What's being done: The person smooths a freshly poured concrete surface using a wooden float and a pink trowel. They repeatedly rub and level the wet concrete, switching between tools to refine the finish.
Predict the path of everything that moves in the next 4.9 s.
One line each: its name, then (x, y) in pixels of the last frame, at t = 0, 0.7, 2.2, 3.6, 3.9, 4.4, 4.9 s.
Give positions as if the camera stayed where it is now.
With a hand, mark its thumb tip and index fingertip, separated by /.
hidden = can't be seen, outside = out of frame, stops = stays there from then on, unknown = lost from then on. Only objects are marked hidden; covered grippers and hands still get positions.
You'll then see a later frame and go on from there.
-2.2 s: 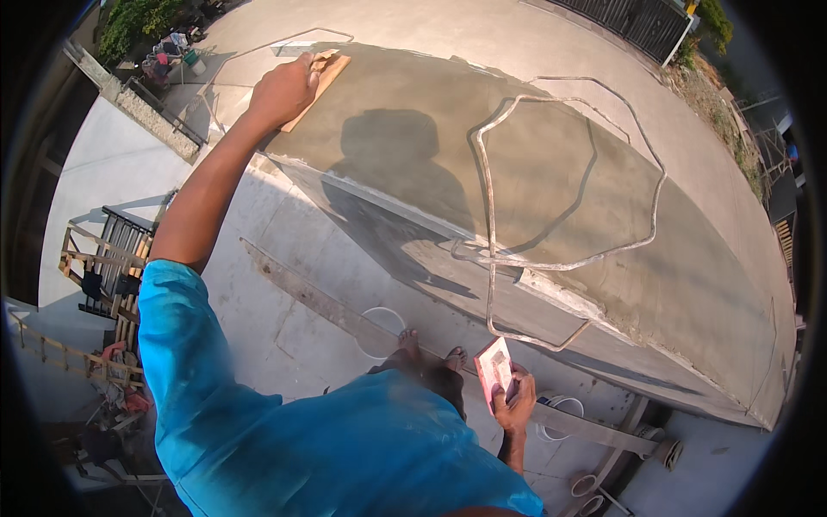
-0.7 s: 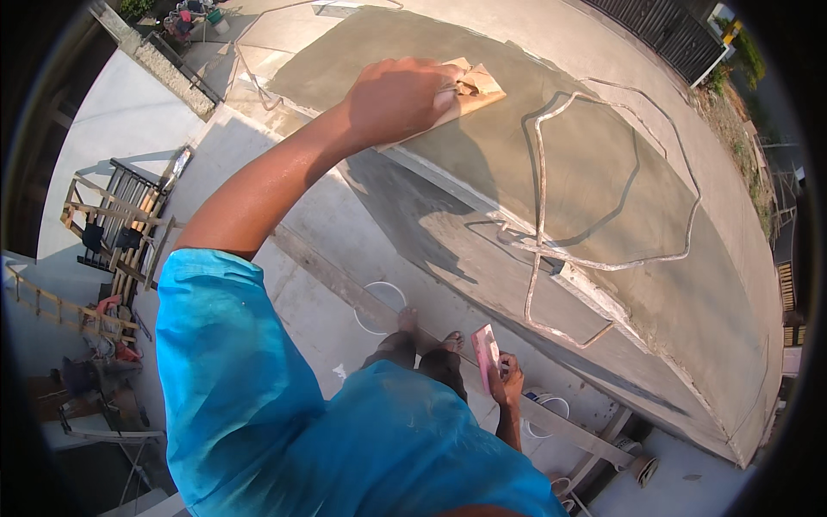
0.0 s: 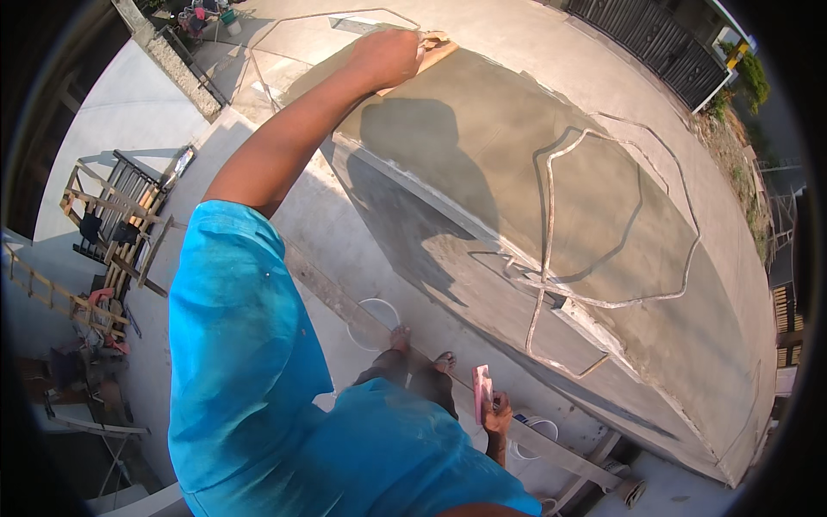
wooden float: (424, 57) (440, 62) (462, 88) (450, 56) (428, 42) (442, 60) (411, 85)
pink trowel: (482, 394) (476, 405) (471, 394) (478, 409) (501, 424) (630, 416) (658, 238)
left hand: (409, 59)/(401, 52) (457, 58)/(449, 52) (479, 87)/(468, 77) (436, 54)/(421, 51) (433, 42)/(427, 35) (450, 58)/(443, 51) (412, 78)/(407, 69)
right hand: (484, 398)/(489, 396) (477, 409)/(485, 407) (475, 400)/(482, 399) (481, 414)/(487, 414) (504, 430)/(507, 428) (630, 456)/(621, 407) (717, 222)/(666, 192)

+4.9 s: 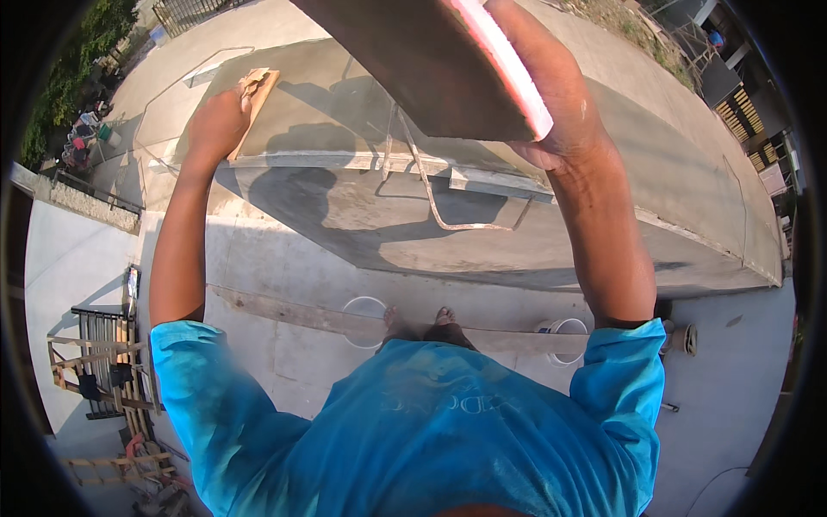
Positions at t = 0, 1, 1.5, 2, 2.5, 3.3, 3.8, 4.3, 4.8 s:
wooden float: (255, 103) (237, 109) (186, 118) (339, 85) (472, 71) (485, 69) (527, 112) (464, 120) (328, 106)
pink trowel: (446, 65) (368, 262) (395, 244) (635, 243) (589, 314) (547, 317) (540, 316) (533, 319) (529, 323)
bent rebar clamp: (416, 155) (400, 121) (431, 106) (644, 157) (627, 187) stops
left hand: (251, 98)/(246, 94) (234, 104)/(226, 100) (182, 103)/(181, 97) (329, 64)/(319, 55) (456, 59)/(436, 53) (472, 58)/(456, 47) (518, 93)/(497, 80) (465, 103)/(448, 84) (350, 91)/(330, 78)
right hand: (482, 13)/(430, 31) (391, 280)/(395, 217) (441, 262)/(438, 217) (662, 261)/(628, 212) (604, 324)/(589, 312) (559, 321)/(550, 319) (551, 316)/(547, 318) (545, 315)/(541, 315) (535, 320)/(538, 321)

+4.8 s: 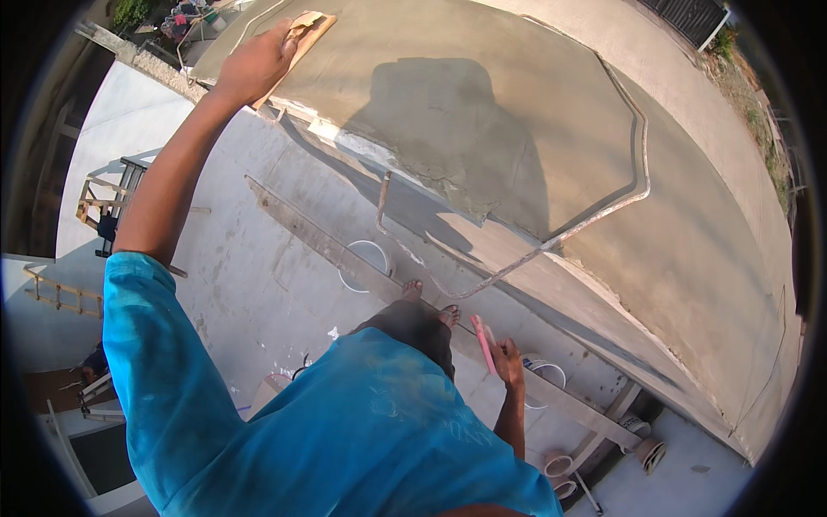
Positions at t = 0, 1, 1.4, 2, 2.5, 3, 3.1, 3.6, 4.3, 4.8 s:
wooden float: (297, 49) (436, 21) (447, 54) (551, 123) (540, 123) (526, 87) (464, 33) (390, 25) (312, 288) (329, 241)
pink trowel: (485, 344) (475, 356) (468, 356) (474, 353) (470, 354) (466, 359) (466, 358) (458, 362) (459, 324) (671, 345)
bent rebar clamp: (581, 226) (581, 226) (581, 226) (581, 226) (581, 226) (581, 226) (581, 226) (581, 226) (574, 256) (428, 71)
left hand: (316, 38)/(312, 25) (432, 15)/(424, 5) (452, 48)/(444, 38) (517, 103)/(523, 81) (513, 88)/(524, 77) (509, 56)/(517, 50) (471, 24)/(473, 20) (399, 18)/(398, 8) (304, 277)/(351, 217) (306, 180)/(375, 161)
right hand: (491, 343)/(496, 346) (480, 365)/(479, 362) (470, 365)/(469, 359) (478, 357)/(483, 357) (474, 364)/(474, 357) (473, 365)/(473, 365) (474, 363)/(474, 364) (462, 367)/(465, 366) (468, 371)/(466, 319) (644, 411)/(661, 341)

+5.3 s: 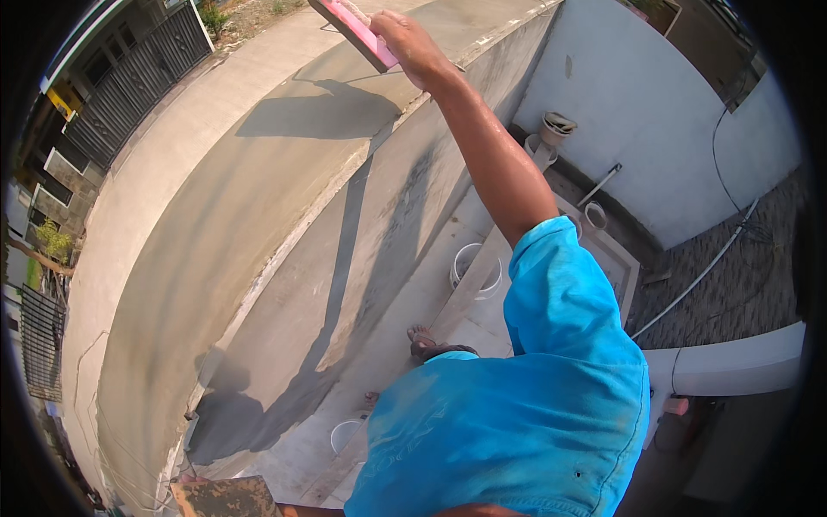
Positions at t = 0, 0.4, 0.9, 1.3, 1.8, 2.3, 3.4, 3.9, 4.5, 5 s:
wooden float: (226, 499) (231, 513) outside (301, 486) (315, 463) (312, 451) (320, 449) (318, 450) (303, 436) (307, 457)
pink trowel: (355, 28) outside (372, 50) (370, 86) (328, 101) (251, 138) (229, 224) (215, 330) (150, 277) (190, 351)
bent rebar clamp: (440, 39) (471, 35) (434, 23) stops
left hand: (192, 490)/(168, 449) (211, 511)/(184, 474) outside/(232, 512) (288, 491)/(284, 481) (292, 463)/(292, 452) (293, 453)/(297, 442) (303, 443)/(308, 437) (300, 439)/(306, 438) (292, 435)/(298, 433) (295, 452)/(303, 451)
right hand: (378, 22)/(373, 34) outside (383, 38)/(395, 31) (352, 70)/(364, 55) (300, 100)/(318, 85) (241, 137)/(255, 114) (220, 239)/(213, 212) (208, 338)/(186, 312) (137, 280)/(133, 253) (170, 348)/(156, 319)

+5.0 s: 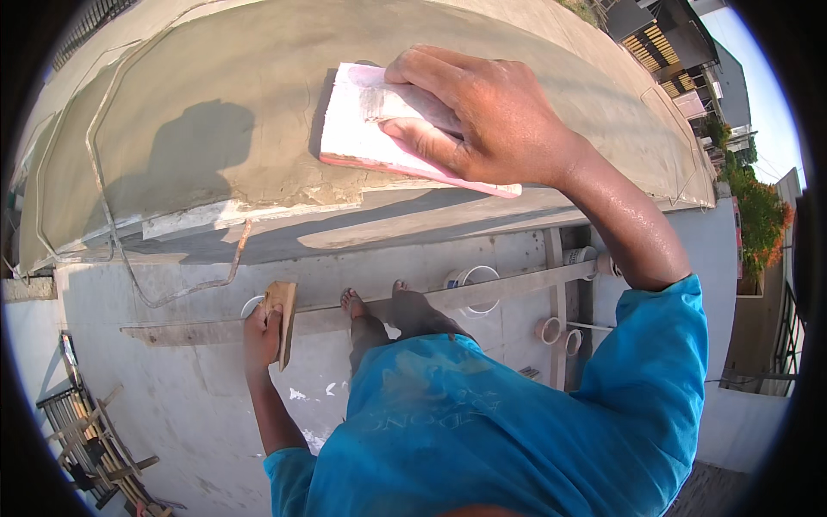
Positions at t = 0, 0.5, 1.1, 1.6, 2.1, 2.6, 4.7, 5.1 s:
wooden float: (280, 321) (297, 320) (309, 319) (299, 319) (332, 294) (328, 298) (306, 342) (324, 341)
pink trowel: (401, 129) (549, 122) (494, 158) (618, 150) (473, 125) (420, 53) (517, 63) (615, 153)
left hand: (276, 306)/(280, 310) (299, 300)/(298, 301) (314, 302)/(313, 300) (304, 299)/(303, 297) (333, 282)/(331, 279) (330, 285)/(327, 283) (301, 324)/(300, 320) (320, 318)/(327, 301)
right hand: (393, 101)/(398, 59) (527, 118)/(528, 84) (494, 164)/(492, 120) (604, 133)/(609, 122) (477, 129)/(481, 82) (423, 37)/(436, 11) (510, 51)/(523, 42) (608, 136)/(614, 125)

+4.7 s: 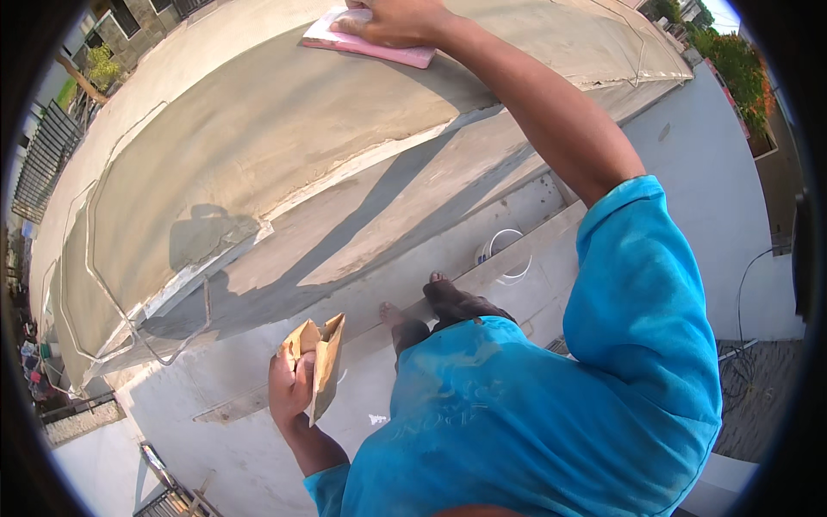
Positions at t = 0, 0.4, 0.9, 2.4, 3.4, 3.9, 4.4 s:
wooden float: (319, 362) (323, 354) (436, 258) (457, 268) (420, 265) (427, 267) (432, 262)
pink trowel: (366, 37) (512, 53) (598, 104) (486, 24) (558, 27) (553, 50) (586, 87)
left hand: (307, 348)/(309, 345) (310, 335)/(314, 319) (425, 240)/(420, 228) (453, 251)/(441, 252) (416, 250)/(408, 257) (422, 254)/(415, 255) (428, 246)/(421, 251)
right hand: (348, 34)/(363, 17) (489, 43)/(497, 30) (596, 95)/(590, 84) (503, 12)/(508, 5) (549, 11)/(553, 8) (543, 32)/(545, 23) (582, 64)/(582, 56)

